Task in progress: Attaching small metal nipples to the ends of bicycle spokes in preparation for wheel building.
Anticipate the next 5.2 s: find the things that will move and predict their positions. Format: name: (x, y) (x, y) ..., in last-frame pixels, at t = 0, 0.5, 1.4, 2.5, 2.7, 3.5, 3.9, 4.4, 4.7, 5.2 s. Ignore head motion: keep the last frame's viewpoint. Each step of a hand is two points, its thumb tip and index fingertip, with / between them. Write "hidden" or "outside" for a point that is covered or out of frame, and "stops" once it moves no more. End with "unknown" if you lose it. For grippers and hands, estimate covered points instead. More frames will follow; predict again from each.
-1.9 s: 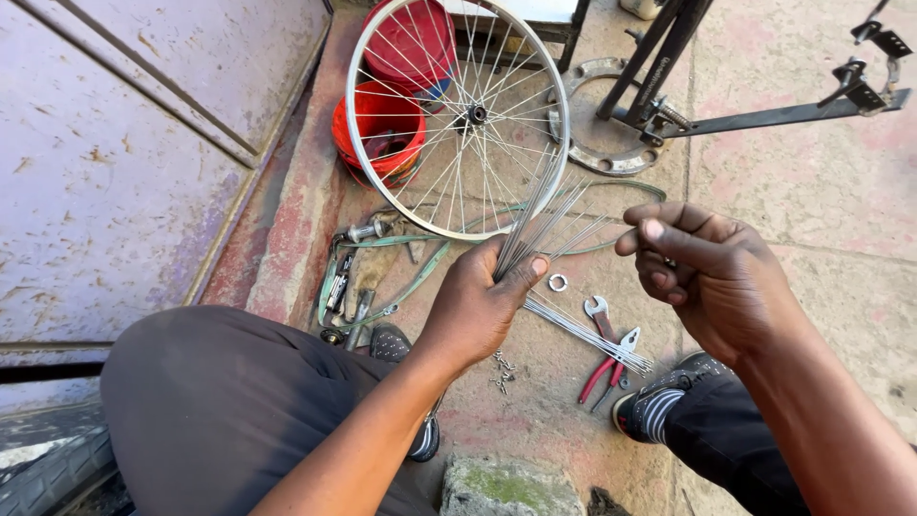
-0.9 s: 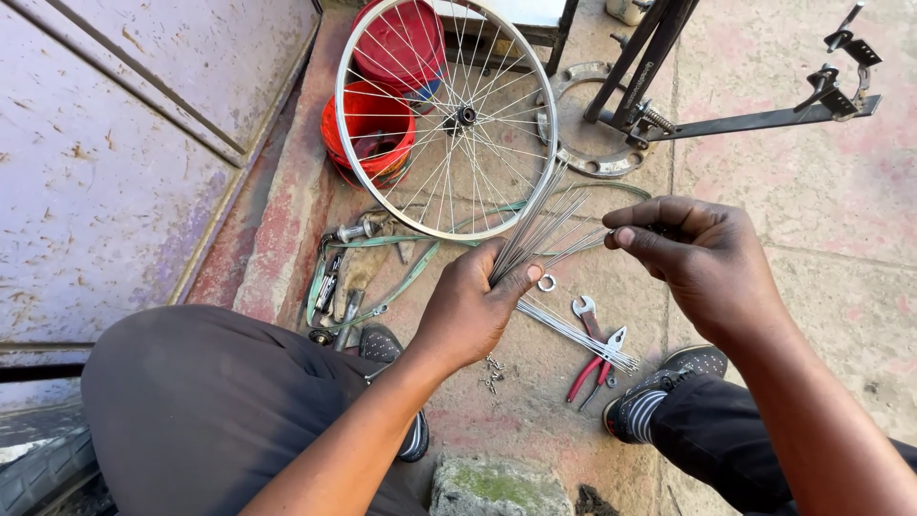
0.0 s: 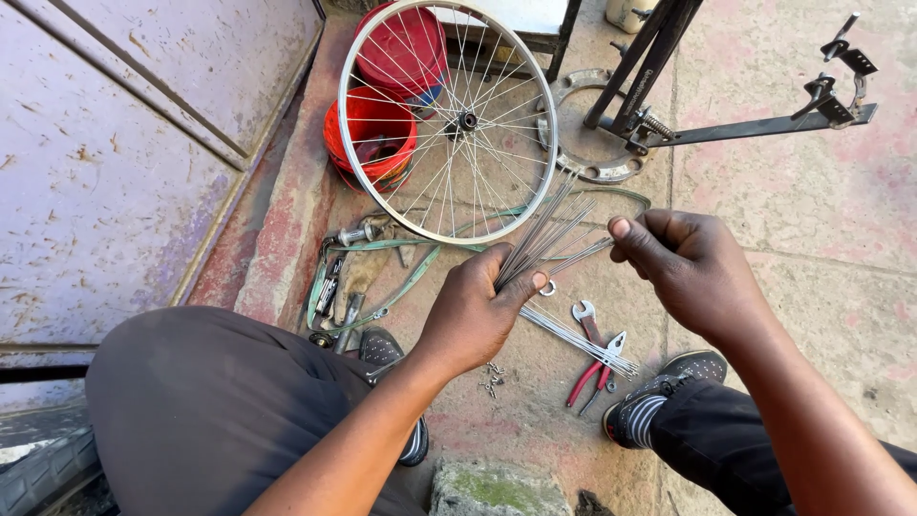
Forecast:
left hand: (542, 278)/(532, 285) (543, 280)/(532, 289) (541, 281)/(526, 294) (540, 278)/(526, 295) (539, 279)/(523, 295) (530, 267)/(525, 287) stops
right hand: (612, 227)/(618, 265) (607, 226)/(634, 269) (604, 229)/(618, 273) (605, 227)/(603, 263) (604, 224)/(620, 286) (584, 247)/(591, 295) (583, 254)/(589, 286) (587, 239)/(588, 278) (576, 245)/(584, 282) (585, 234)/(582, 273)

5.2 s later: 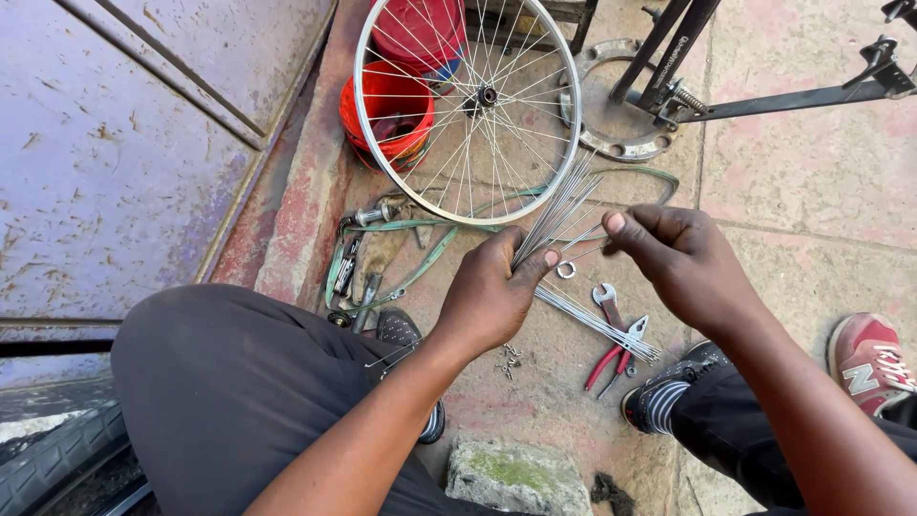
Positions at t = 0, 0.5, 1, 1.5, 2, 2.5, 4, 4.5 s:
left hand: (547, 252)/(540, 266) (553, 253)/(542, 266) (552, 258)/(542, 273) (540, 244)/(531, 265) (532, 244)/(522, 256) (547, 257)/(535, 267) (544, 251)/(540, 258) (552, 258)/(544, 275)
right hand: (609, 218)/(605, 258) (612, 213)/(613, 274) (606, 232)/(606, 265) (581, 268)/(584, 304) (568, 244)/(592, 298) (606, 234)/(601, 248) (638, 208)/(616, 227) (638, 231)/(623, 217)

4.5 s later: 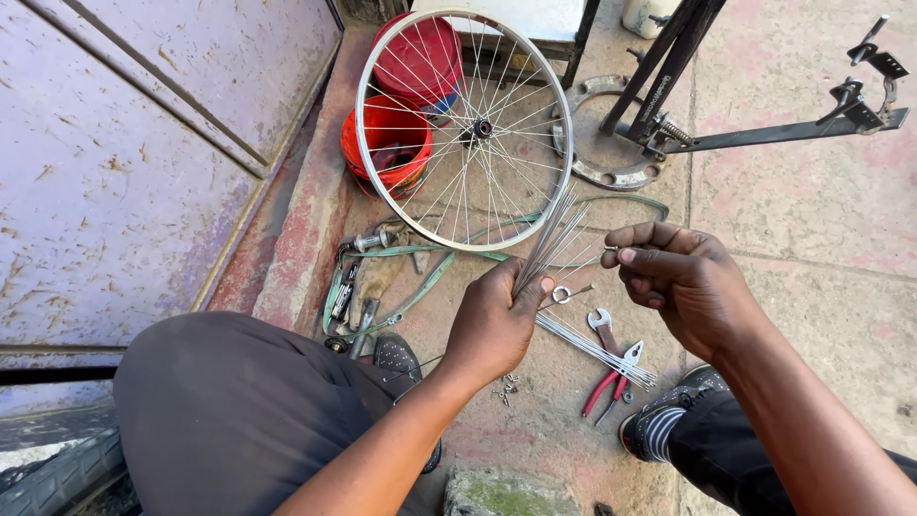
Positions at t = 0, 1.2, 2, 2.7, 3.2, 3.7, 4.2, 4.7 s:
right hand: (629, 255)/(614, 241) (625, 251)/(610, 246) (610, 236)/(615, 283) (614, 246)/(620, 282) (609, 248)/(616, 296) (610, 233)/(625, 300) (604, 252)/(620, 289) (612, 244)/(621, 282)

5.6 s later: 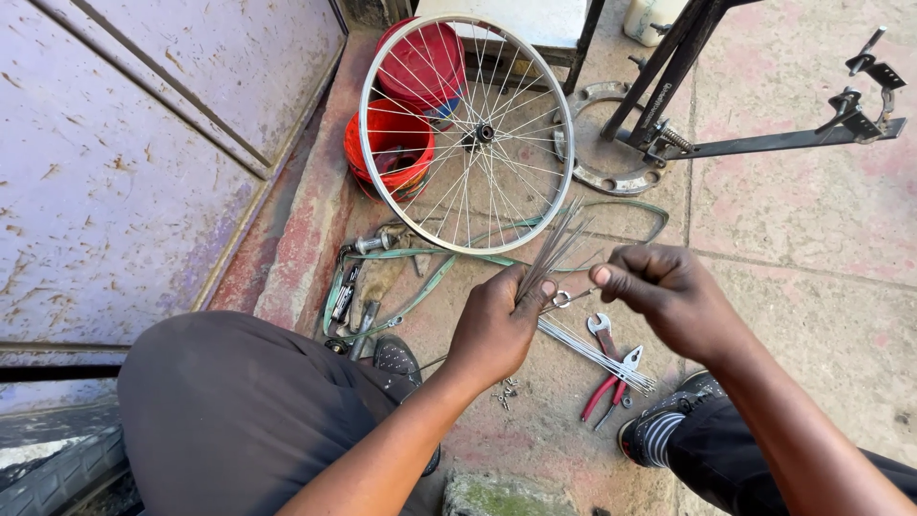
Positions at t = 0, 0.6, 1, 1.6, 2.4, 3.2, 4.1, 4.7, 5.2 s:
left hand: (545, 282)/(539, 307) (544, 286)/(535, 308) (553, 293)/(541, 312) (551, 287)/(543, 310) (552, 290)/(550, 308) (555, 289)/(550, 311) (558, 292)/(549, 316) (560, 296)/(555, 316) (561, 298)/(558, 315)
right hand: (594, 274)/(604, 307) (560, 320)/(575, 343) (602, 264)/(603, 283) (624, 277)/(609, 254) (615, 259)/(607, 260) (605, 269)/(595, 269) (599, 274)/(591, 281) (583, 260)/(596, 300) (581, 261)/(598, 307)

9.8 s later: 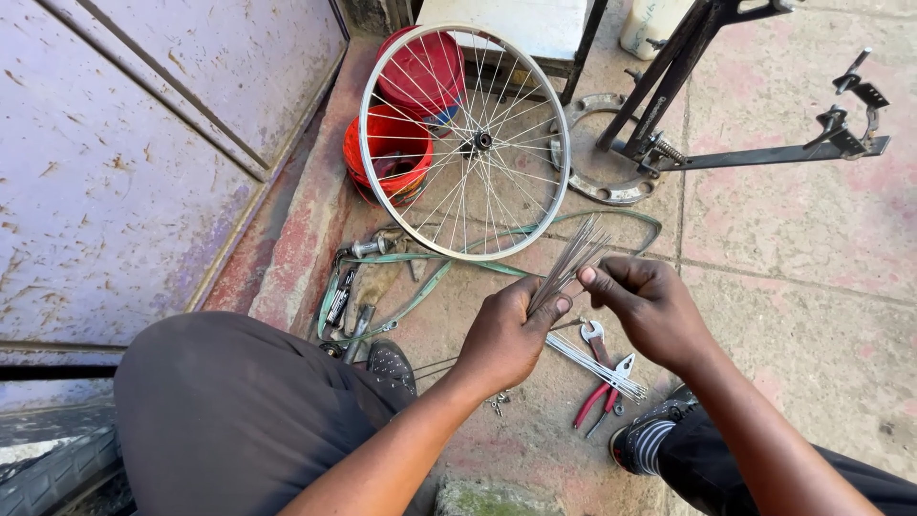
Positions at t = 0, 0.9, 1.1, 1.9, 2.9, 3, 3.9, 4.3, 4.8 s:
right hand: (580, 272)/(588, 309) (602, 263)/(594, 277) (607, 255)/(601, 261) (617, 281)/(597, 267) (594, 282)/(579, 288) (594, 283)/(577, 295) (596, 286)/(578, 302) (591, 285)/(588, 297) (597, 269)/(598, 309)

